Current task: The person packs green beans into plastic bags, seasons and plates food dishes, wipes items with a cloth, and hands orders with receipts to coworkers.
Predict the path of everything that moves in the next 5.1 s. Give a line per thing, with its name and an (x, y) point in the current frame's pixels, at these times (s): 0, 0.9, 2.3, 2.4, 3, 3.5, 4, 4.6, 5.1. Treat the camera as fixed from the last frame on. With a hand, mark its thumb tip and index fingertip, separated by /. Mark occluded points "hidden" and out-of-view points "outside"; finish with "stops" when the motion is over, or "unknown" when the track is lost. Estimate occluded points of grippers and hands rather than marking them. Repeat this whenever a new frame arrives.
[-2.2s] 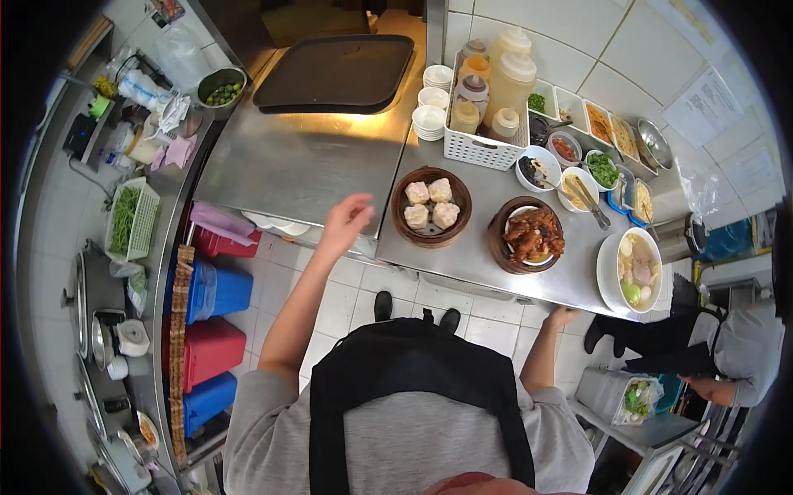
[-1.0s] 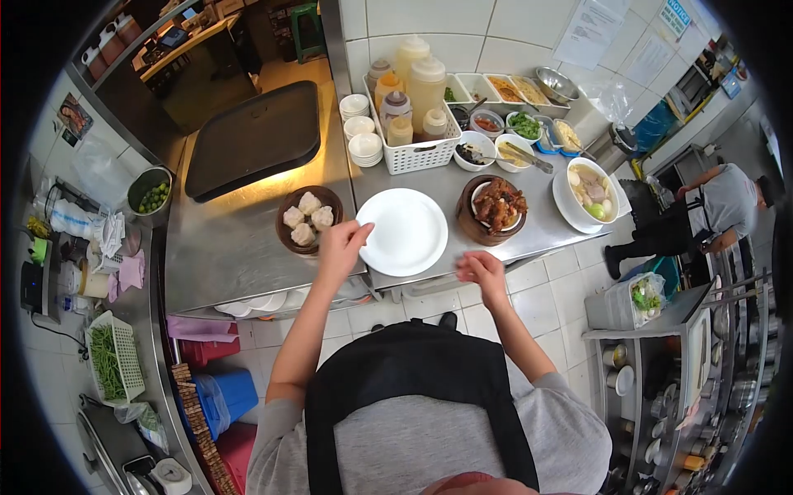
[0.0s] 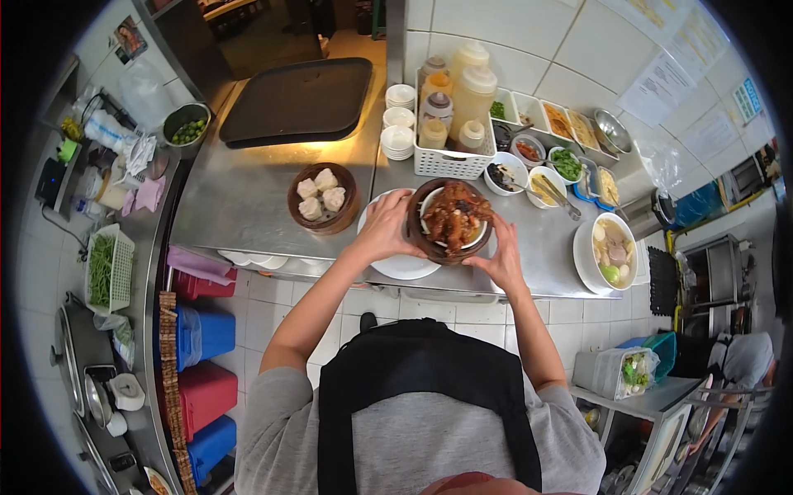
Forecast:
bamboo steamer of dumplings: (323, 197) (321, 199) (408, 218) (408, 220) (406, 216) (413, 214) (353, 195) (257, 170) (258, 169)
bamboo steamer of chicken feet: (451, 220) (308, 248) (308, 248) (308, 248) (308, 248) (386, 254) (345, 235) (272, 200) (281, 191)
white plate: (399, 238) (399, 238) (399, 238) (399, 238) (399, 238) (405, 259) (356, 242) (278, 207) (286, 197)
left hand: (423, 258)/(415, 195) (302, 238)/(288, 182) (377, 257)/(383, 183) (379, 259)/(381, 184) (381, 255)/(372, 181) (383, 253)/(371, 198) (332, 238)/(317, 205) (255, 208)/(245, 190) (248, 233)/(237, 223)
right hand: (464, 262)/(493, 212) (324, 235)/(350, 181) (408, 261)/(468, 223) (409, 264)/(467, 224) (412, 263)/(457, 221) (444, 247)/(461, 220) (389, 219)/(397, 199) (281, 185)/(294, 164) (516, 263)/(507, 264)

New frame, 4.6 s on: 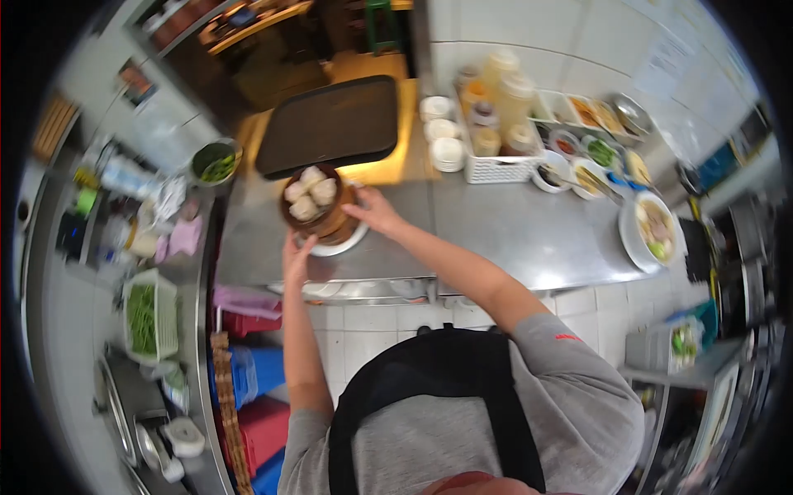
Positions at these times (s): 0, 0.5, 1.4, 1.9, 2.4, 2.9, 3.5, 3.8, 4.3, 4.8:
metal tongs: (601, 187) (601, 187) (601, 187) (601, 187) (601, 187) (601, 187) (601, 187) (599, 172) (604, 176) (615, 172)
pinch of chopped scallions: hidden hidden hidden hidden (569, 94) (654, 231) stops
left hand: (316, 237)/(299, 220) (312, 263)/(297, 254) (505, 264)/(487, 239) (510, 266)/(495, 241) (504, 268)/(499, 247) (504, 261)/(497, 242) (501, 258)/(490, 238) stops
right hand: (342, 210)/(349, 188) (578, 255)/(569, 257) (561, 99)/(557, 92) (514, 118)/(510, 116) (570, 91)/(568, 90) (666, 216)/(664, 210) (613, 168)/(614, 159) (613, 184)/(612, 173) (620, 184)/(617, 178) (627, 178)/(629, 174)

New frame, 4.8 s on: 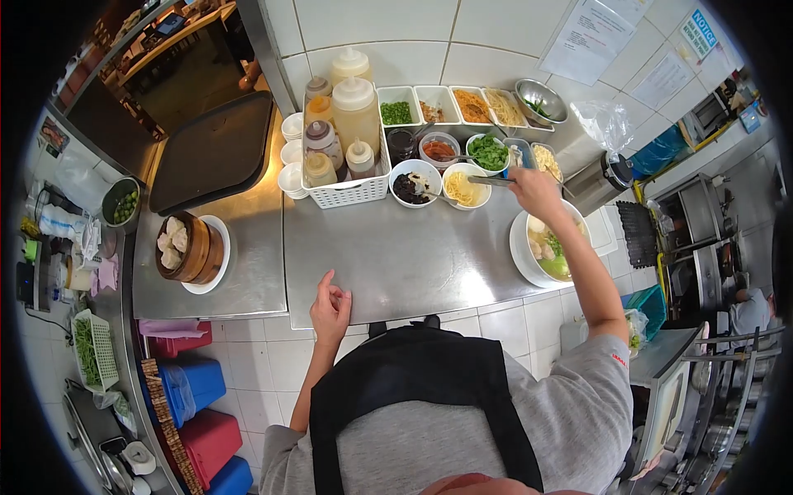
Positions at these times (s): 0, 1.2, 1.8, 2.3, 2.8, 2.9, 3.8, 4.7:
white bowl of soup: (554, 244) (554, 244) (554, 244) (554, 244) (554, 244) (554, 244) (554, 244) (526, 267)
white underplate: (519, 251) (519, 251) (519, 251) (519, 251) (519, 251) (519, 251) (519, 251) (483, 289)
metal tongs: (492, 181) (486, 183) (537, 174) (582, 241) (555, 196) (518, 181) (481, 191) (481, 191)
pinch of chopped scallions: (555, 244) (555, 244) (555, 244) (555, 244) (555, 244) (555, 244) (555, 244) (518, 268)
bunch of ginger strips: hidden (467, 182) (513, 163) (561, 232) (565, 239) (565, 239) (565, 239) (532, 262)
left hand: (345, 293)/(332, 272) (345, 294)/(330, 271) (347, 294)/(332, 271) (347, 291)/(332, 269) (345, 292)/(329, 270) (345, 291)/(328, 271) (494, 278)/(491, 263) (488, 276)/(462, 254)
right hand: (511, 186)/(516, 180) (502, 189)/(507, 183) (558, 185)/(563, 181) (602, 252)/(608, 250) (577, 211)/(582, 207) (540, 195)/(547, 189) (591, 222)/(579, 226) (563, 246)/(545, 248)

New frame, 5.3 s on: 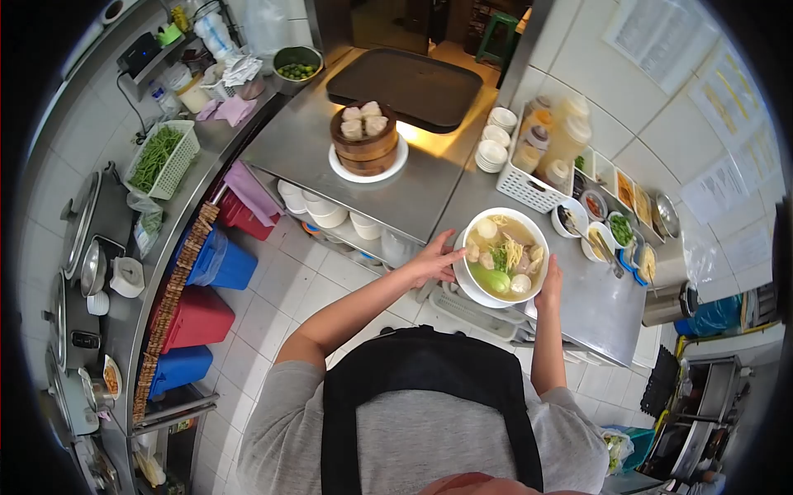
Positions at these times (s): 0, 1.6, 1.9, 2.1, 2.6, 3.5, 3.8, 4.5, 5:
white bowl of soup: (504, 256) (423, 160) stops
white underplate: (468, 282) (391, 177) stops
pink cloth: hidden (185, 103) (191, 105) (194, 106) (200, 109) (233, 101) (252, 110) (233, 111) (220, 96)
pink cloth: (234, 110) (234, 110) (234, 110) (234, 110) (234, 110) (234, 110) (234, 110) (227, 106) (214, 96)
left hand: (466, 250)/(452, 231) (291, 162)/(303, 158) (231, 114)/(233, 114) unknown
right hand: (554, 254)/(536, 253) (432, 91)/(427, 95) (161, 109)/(118, 138) unknown

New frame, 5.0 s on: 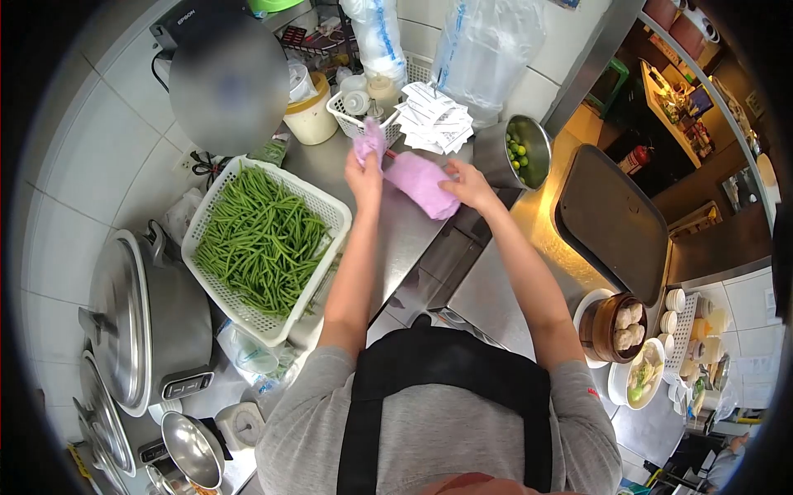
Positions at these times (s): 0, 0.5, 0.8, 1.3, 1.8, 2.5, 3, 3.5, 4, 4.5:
bamboo steamer of dumplings: (623, 327) (623, 327) (623, 327) (623, 327) (623, 327) (623, 327) (623, 327) (616, 309) (610, 300) (603, 293)
bamboo steamer of chicken feet: (593, 329) (593, 329) (593, 329) (593, 329) (593, 329) (593, 329) (593, 329) (582, 323) (580, 319) (573, 313)
white plate: (586, 330) (586, 330) (586, 330) (586, 330) (586, 330) (586, 330) (586, 330) (574, 326) (574, 322) (569, 317)
pink cloth: (369, 144) (400, 177) (415, 181) (538, 361) (574, 373) (581, 372) (589, 381) (589, 366) (577, 362) (568, 354)
left hand: (372, 153)/(368, 146) (432, 199)/(426, 194) (415, 176)/(416, 177) (559, 333)/(563, 327) (610, 333)/(614, 322) (612, 323)/(617, 294) (609, 328)/(598, 288) (601, 301)/(593, 278) (602, 290)/(593, 269) (594, 277)/(587, 262)
right hand: (444, 186)/(447, 165) (495, 239)/(495, 224) (528, 285)/(529, 265) (576, 352)/(577, 342) (599, 395)/(600, 387) (599, 366)/(611, 357) (620, 372)/(638, 363) (611, 361)/(625, 346) (602, 354)/(618, 342) (592, 346)/(607, 332)

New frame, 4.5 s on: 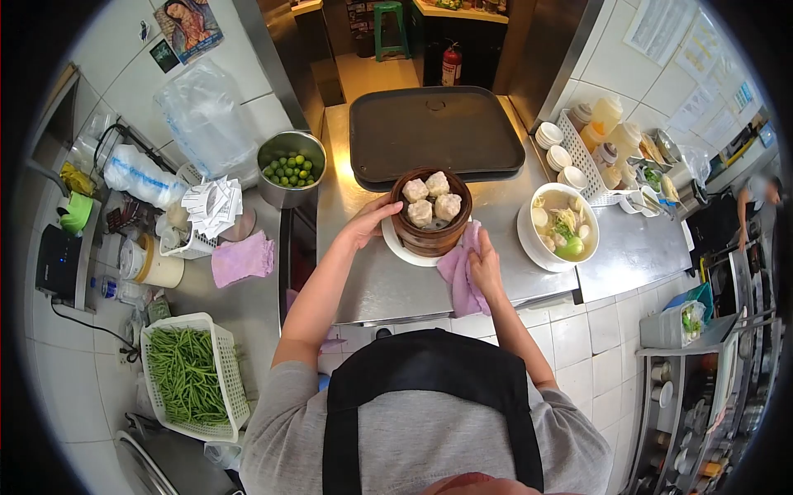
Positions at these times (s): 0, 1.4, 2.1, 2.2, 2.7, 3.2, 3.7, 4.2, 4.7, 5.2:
bamboo steamer of dumplings: (431, 203) (431, 204) (431, 204) (438, 205) (453, 196) stops
bamboo steamer of chicken feet: (428, 241) (428, 241) (422, 243) (426, 244) (443, 228) stops
white plate: (424, 249) (429, 249) (419, 253) (425, 254) (442, 236) stops
pink cloth: (463, 275) (480, 196) (452, 264) (474, 250) (470, 269) (455, 270) (377, 267) (321, 301) (307, 306) (254, 293)
left hand: (401, 201)/(399, 193) (403, 212)/(396, 190) (408, 217)/(396, 196) (418, 239)/(399, 216) (397, 202)/(402, 200) (410, 234)/(419, 230) (367, 255)/(379, 248) (303, 299)/(305, 285) (288, 306)/(288, 295) (259, 299)/(249, 290)
right hand: (472, 251)/(478, 227) (488, 197)/(471, 178) (450, 254)/(467, 232) (469, 242)/(481, 219) (459, 263)/(476, 239) (438, 275)/(442, 256) (441, 118)/(444, 111) outside outside unknown

